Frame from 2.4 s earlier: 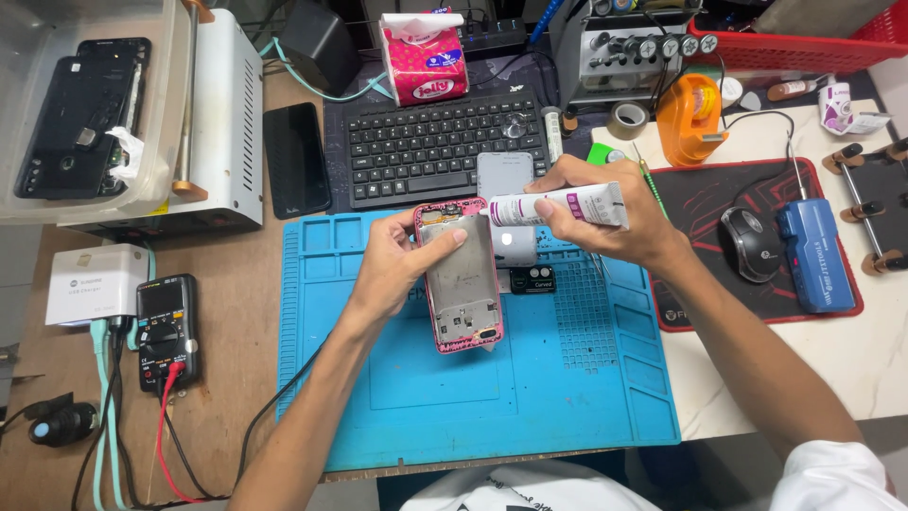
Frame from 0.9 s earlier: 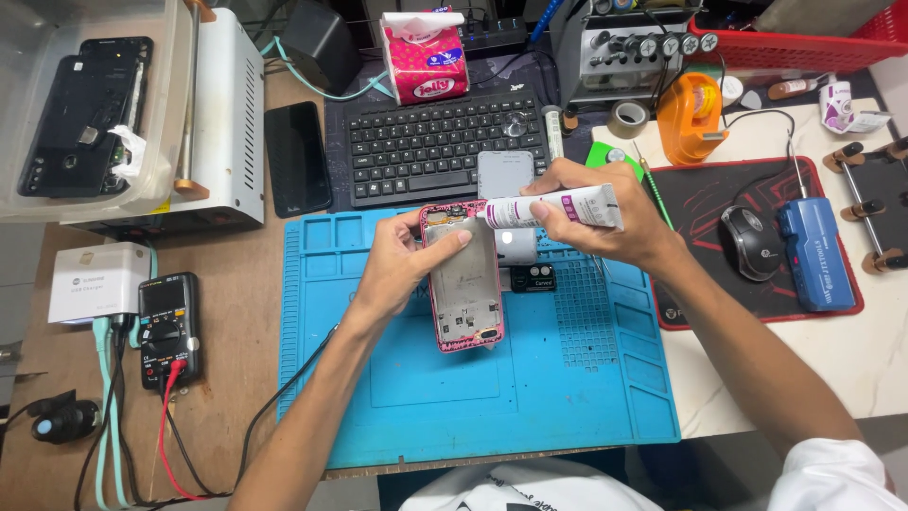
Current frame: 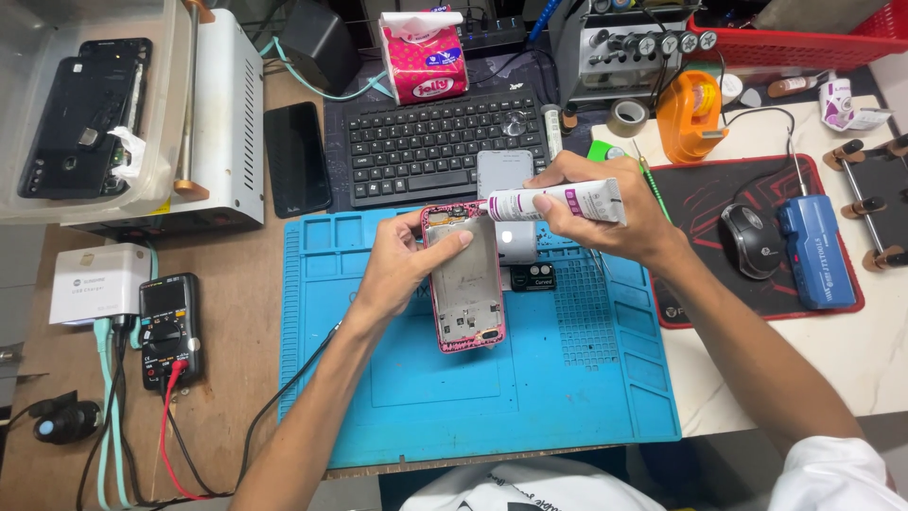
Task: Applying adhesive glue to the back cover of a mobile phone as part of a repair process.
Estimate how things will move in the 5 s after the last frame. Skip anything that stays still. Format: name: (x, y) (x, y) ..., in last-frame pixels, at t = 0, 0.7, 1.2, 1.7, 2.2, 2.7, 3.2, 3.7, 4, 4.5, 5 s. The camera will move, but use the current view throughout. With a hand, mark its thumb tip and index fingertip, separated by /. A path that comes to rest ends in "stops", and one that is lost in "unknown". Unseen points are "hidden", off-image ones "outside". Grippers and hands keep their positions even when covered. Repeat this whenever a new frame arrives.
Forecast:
pink phone housing frame: (464, 277) (462, 275) (460, 272) (468, 242) (478, 252) (464, 222) (474, 233) stops
white and purple glue tube: (553, 203) (556, 205) (561, 198) (580, 165) (572, 167) (569, 173) (563, 217) stops
left hand: (477, 237)/(470, 217) (474, 236)/(467, 216) (474, 233)/(466, 214) (445, 208)/(443, 194) (466, 235)/(460, 217) (466, 216)/(456, 210) (482, 230)/(475, 237) (485, 236)/(481, 232) (481, 236)/(479, 231) stops
right hand: (539, 201)/(535, 196) (539, 201)/(537, 200) (544, 194)/(542, 190) (573, 157)/(561, 149) (565, 156)/(550, 146) (560, 166)/(546, 157) (552, 210)/(542, 186) (549, 211)/(542, 191) stops

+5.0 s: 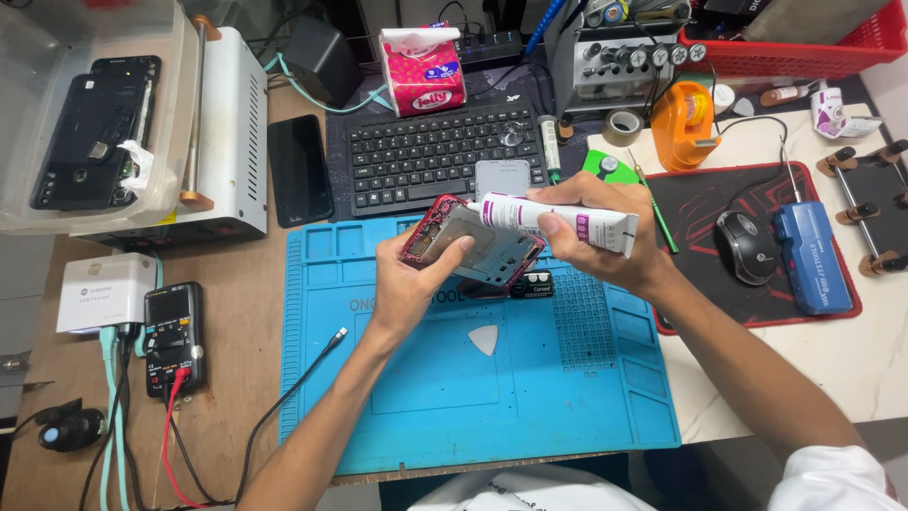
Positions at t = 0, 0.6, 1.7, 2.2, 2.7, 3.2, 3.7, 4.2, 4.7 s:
left hand: (471, 244)/(469, 238) (469, 241)/(465, 241) (465, 242)/(456, 248) (464, 243)/(453, 250) (466, 234)/(455, 248) (470, 234)/(453, 252) (459, 228)/(447, 228) (462, 236)/(450, 233) (459, 233)/(448, 224)

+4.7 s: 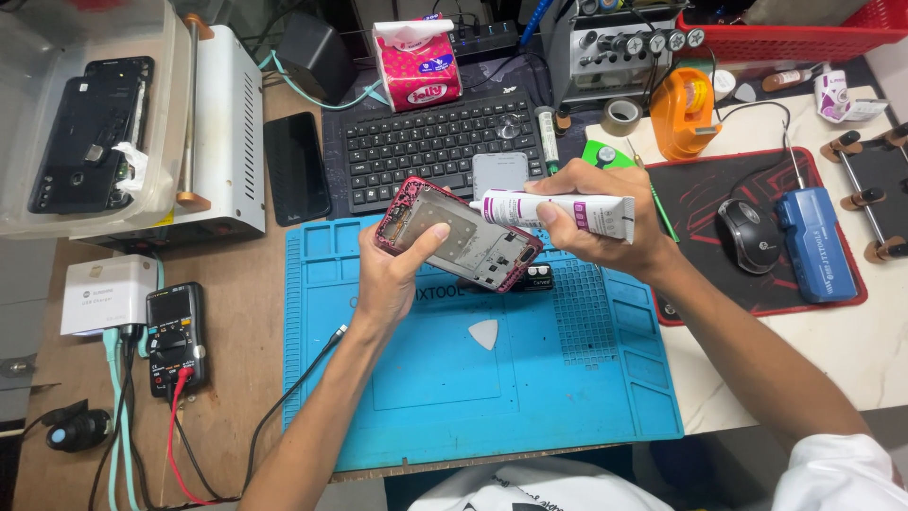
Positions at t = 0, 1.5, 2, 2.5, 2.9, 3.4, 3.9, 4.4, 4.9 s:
pink phone housing frame: (460, 236) (418, 220) (416, 216) (426, 226) stops
white and purple glue tube: (555, 213) (571, 179) (546, 172) (543, 204) (540, 206) (539, 210) (538, 212) stops
left hand: (456, 228)/(444, 220) (395, 193)/(408, 194) (416, 204)/(419, 195) (443, 227)/(431, 197) (446, 229)/(433, 201) (443, 228)/(431, 201) stops
right hand: (543, 203)/(535, 196) (564, 168)/(551, 158) (529, 165)/(520, 156) (526, 194)/(517, 193) (523, 198)/(520, 197) (522, 200)/(519, 202) (520, 204)/(517, 206) (518, 206)/(518, 210) (520, 211)/(519, 214)

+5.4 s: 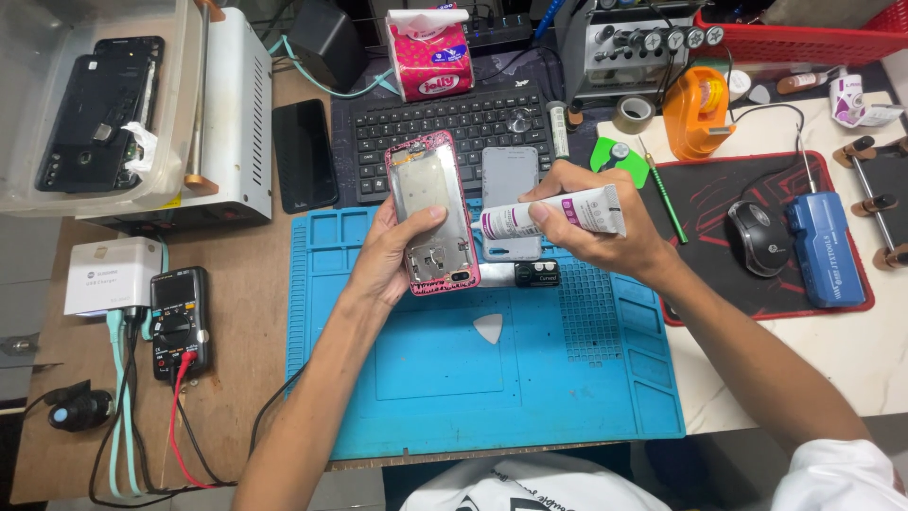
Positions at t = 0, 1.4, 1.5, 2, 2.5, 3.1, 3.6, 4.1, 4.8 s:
pink phone housing frame: (431, 213) (422, 207) (423, 206) (422, 205) (421, 204) (421, 204) (425, 204) (458, 215) (465, 246)
white and purple glue tube: (549, 217) (546, 230) (547, 231) (548, 234) (549, 236) (550, 239) (565, 216) (594, 167) (574, 246)
left hand: (449, 212)/(438, 186) (436, 203)/(425, 180) (435, 204)/(423, 180) (433, 202)/(422, 181) (433, 202)/(421, 180) (433, 202)/(421, 180) (446, 203)/(427, 178) (468, 203)/(463, 185) (479, 237)/(474, 214)
right hand: (532, 211)/(532, 216) (528, 219)/(536, 230) (529, 220)/(536, 231) (529, 224)/(532, 233) (531, 228)/(533, 233) (531, 233)/(534, 240) (547, 202)/(540, 205) (604, 145)/(573, 146) (570, 239)/(566, 220)

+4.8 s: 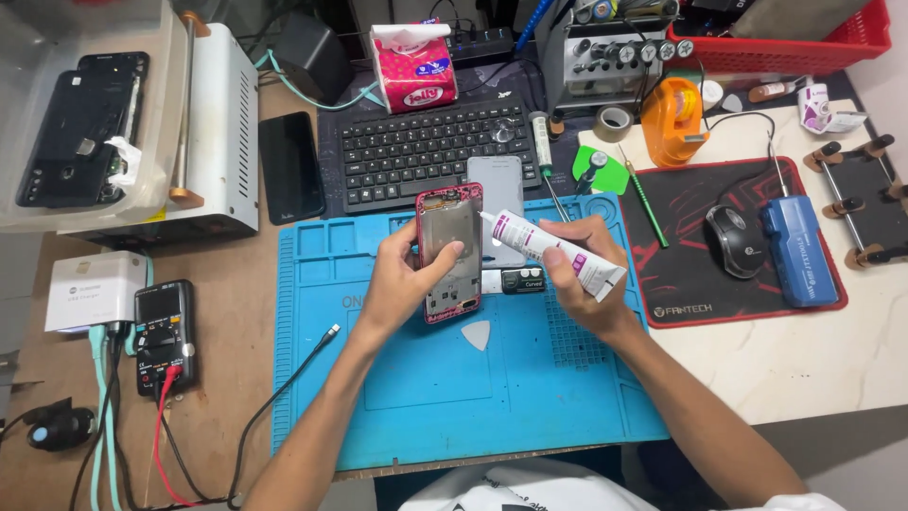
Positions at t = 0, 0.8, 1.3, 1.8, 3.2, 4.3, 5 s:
left hand: (464, 245)/(459, 223) (470, 254)/(472, 231) (473, 252)/(472, 234) (475, 255)/(472, 236) (473, 251)/(470, 238) stops
right hand: (552, 246)/(548, 228) (550, 244)/(545, 233) (554, 241)/(549, 231) (553, 246)/(548, 236) (559, 248)/(554, 241) stops

